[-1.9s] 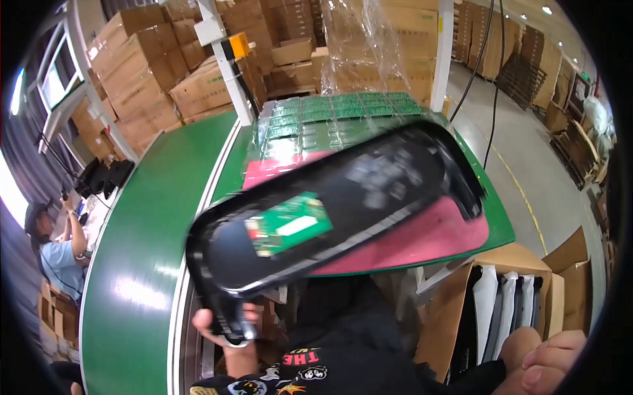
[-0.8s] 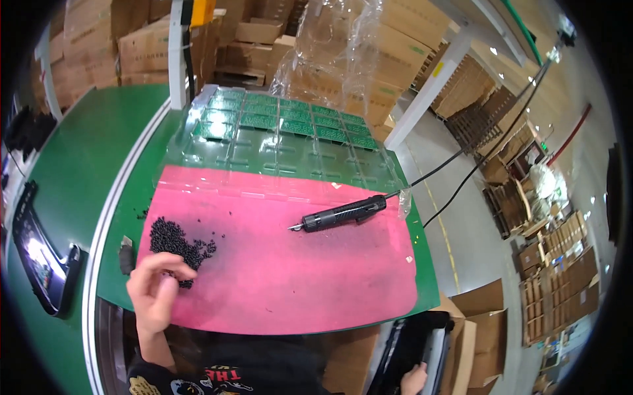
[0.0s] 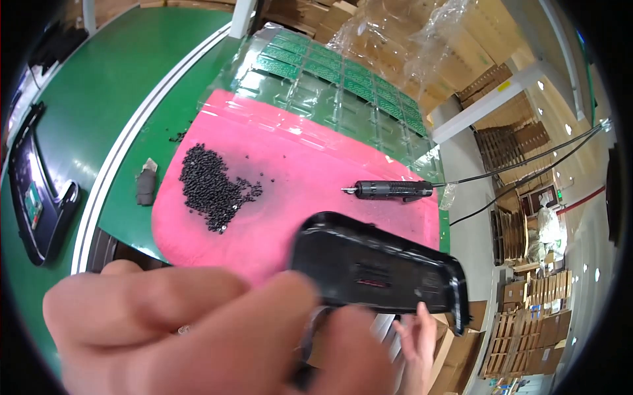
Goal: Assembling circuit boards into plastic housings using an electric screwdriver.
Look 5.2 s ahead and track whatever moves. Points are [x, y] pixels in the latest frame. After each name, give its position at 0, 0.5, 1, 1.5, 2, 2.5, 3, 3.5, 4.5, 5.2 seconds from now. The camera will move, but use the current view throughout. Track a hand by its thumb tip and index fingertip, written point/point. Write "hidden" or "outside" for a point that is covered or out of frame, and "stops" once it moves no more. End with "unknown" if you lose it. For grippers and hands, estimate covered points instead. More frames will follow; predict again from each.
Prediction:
black plastic housing: [376, 269] [325, 256] [331, 250] [317, 243] stops
green circuit board: hidden hidden [290, 70] [317, 95] [321, 286] [331, 290] [325, 242] [320, 241] [322, 234] [322, 234]
black electric screwdriver: [392, 190] [392, 190] [392, 190] [392, 190] [392, 190] [392, 190] [392, 190] [392, 190] [390, 187] [391, 206]
left hand: [230, 379]/[242, 349] [270, 212]/[273, 206] [286, 204]/[299, 191] [297, 150]/[259, 79] [284, 288]/[319, 276] [290, 295]/[320, 254] [282, 251]/[307, 215] [279, 251]/[305, 214] [227, 189]/[237, 176] [287, 196]/[294, 185]
right hand: [426, 305]/[417, 303] [361, 205]/[362, 193] [274, 90]/[281, 73] [348, 158]/[341, 110] [344, 285]/[351, 267] [369, 294]/[369, 274] [350, 268]/[358, 228] [349, 266]/[354, 227] [421, 180]/[420, 172] [480, 194]/[454, 172]

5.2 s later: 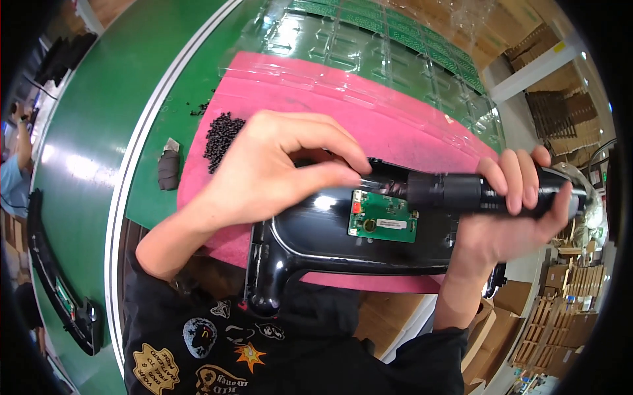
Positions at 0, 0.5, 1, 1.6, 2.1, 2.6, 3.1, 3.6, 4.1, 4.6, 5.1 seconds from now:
black electric screwdriver: [480, 194] [481, 241] [482, 266] [523, 228] [508, 215] [494, 201] [486, 239] [475, 252] [462, 213] [459, 188] [464, 227]
left hand: [347, 178]/[355, 164] [353, 187]/[365, 174] [362, 219]/[376, 193] [355, 188]/[360, 177] [348, 228]/[351, 215] [338, 232]/[345, 221] [361, 222]/[365, 210] [355, 224]/[358, 211] [356, 201]/[357, 191] [347, 205]/[345, 193] [351, 219]/[356, 204]
right hand: [572, 188]/[550, 156] [576, 286]/[569, 241] [558, 340]/[567, 278] [584, 275]/[575, 222] [547, 205]/[520, 184] [537, 192]/[506, 172] [566, 285]/[563, 239] [557, 309]/[558, 256] [537, 245]/[504, 186] [505, 178]/[460, 154] [570, 264]/[553, 212]

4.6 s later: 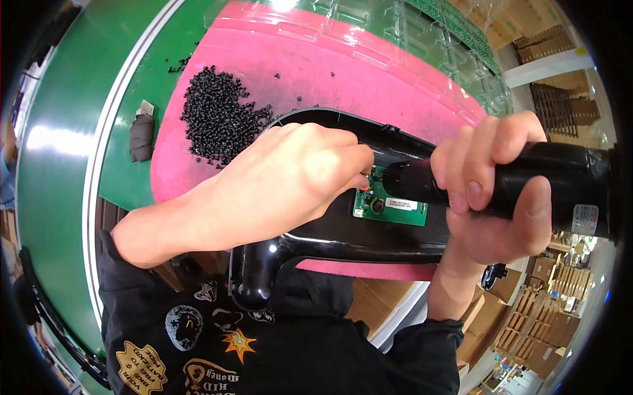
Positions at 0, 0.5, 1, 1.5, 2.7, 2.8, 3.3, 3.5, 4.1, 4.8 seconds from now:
black plastic housing: [374, 196] [374, 196] [374, 196] [374, 196] [374, 196] [374, 196] [374, 196] [374, 196] [380, 194] [393, 230]
green circuit board: [391, 197] [391, 197] [391, 197] [391, 197] [391, 197] [391, 197] [391, 197] [391, 197] [391, 197] [385, 232]
black electric screwdriver: [500, 186] [500, 233] [497, 243] [491, 231] [522, 264] [521, 258] [514, 241] [513, 239] [522, 231] [468, 143]
left hand: [351, 180]/[350, 165] [355, 197]/[361, 180] [356, 188]/[365, 177] [356, 180]/[378, 165] [367, 223]/[399, 179] [367, 220]/[399, 172] [349, 112]/[324, 89] [322, 101]/[332, 80] [328, 134]/[355, 108] [336, 184]/[328, 172]
right hand: [556, 190]/[502, 143] [588, 297]/[585, 236] [559, 291]/[536, 226] [532, 281]/[496, 205] [567, 301]/[562, 249] [567, 288]/[558, 234] [558, 257]/[542, 213] [554, 257]/[539, 214] [551, 257]/[528, 206] [529, 286]/[539, 269]

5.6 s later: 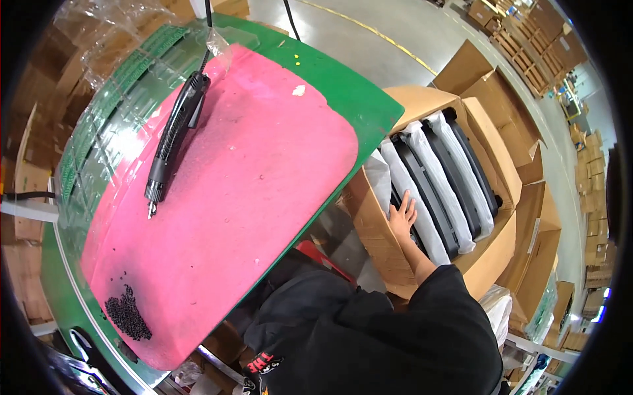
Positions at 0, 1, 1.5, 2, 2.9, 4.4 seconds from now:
black plastic housing: [79, 370] outside stops
black plastic housing: [408, 219] [434, 190] [517, 176] [244, 263] [202, 249] [196, 252]
green circuit board: hidden hidden hidden hidden [116, 90] [167, 320]
left hand: outside [124, 392]/[118, 384] [376, 321]/[367, 281] [160, 337]/[151, 303] [151, 255]/[144, 257] [190, 341]/[159, 295]
right hand: [382, 215]/[389, 210] [431, 182]/[435, 195] [579, 112]/[552, 94] [341, 240]/[309, 238] [136, 106]/[122, 98] [226, 279]/[215, 263]

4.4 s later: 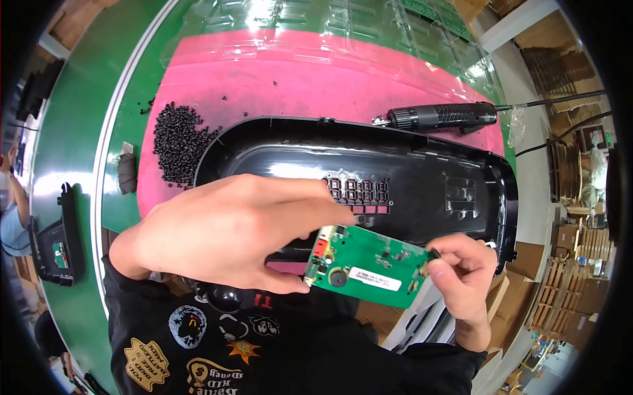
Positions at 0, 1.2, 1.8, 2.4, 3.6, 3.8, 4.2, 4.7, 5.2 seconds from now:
black electric screwdriver: [439, 118] [439, 118] [439, 118] [447, 101] [500, 189] [490, 206] [490, 207] [494, 183] [486, 162]
green circuit board: [368, 267] [354, 190] stops
left hand: [305, 281]/[353, 219] [297, 212]/[324, 159] [299, 216]/[321, 157] [222, 103]/[225, 93] [326, 190]/[327, 163] [328, 208]/[332, 179] [306, 187]/[306, 178] [314, 207]/[310, 197] [308, 197]/[302, 190]
right hand: [424, 272]/[423, 250] [396, 220]/[403, 173] [398, 223]/[406, 164] [484, 85]/[495, 76] unknown

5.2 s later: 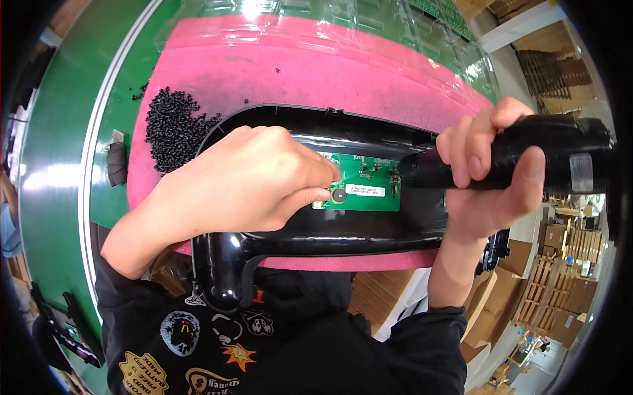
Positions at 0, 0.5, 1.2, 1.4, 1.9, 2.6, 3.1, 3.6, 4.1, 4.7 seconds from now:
black electric screwdriver: [504, 160] [498, 238] [482, 159] [466, 147] [463, 146] [477, 196] [463, 208] [447, 230] [444, 230] [496, 235]
left hand: [314, 193]/[307, 185] [336, 197]/[340, 181] [323, 143]/[299, 146] [317, 136]/[296, 139] [311, 159]/[306, 146] [329, 184]/[328, 166] [325, 150]/[326, 140] [332, 162]/[331, 149] [336, 169]/[335, 154] [338, 190]/[341, 180]
right hand: [554, 171]/[497, 121] [583, 319]/[589, 243] [580, 173]/[479, 94] [554, 144]/[448, 89] [532, 151]/[430, 92] [585, 232]/[553, 167] [562, 261]/[507, 173] [527, 314]/[486, 192] [467, 343]/[425, 183] [570, 315]/[568, 225]

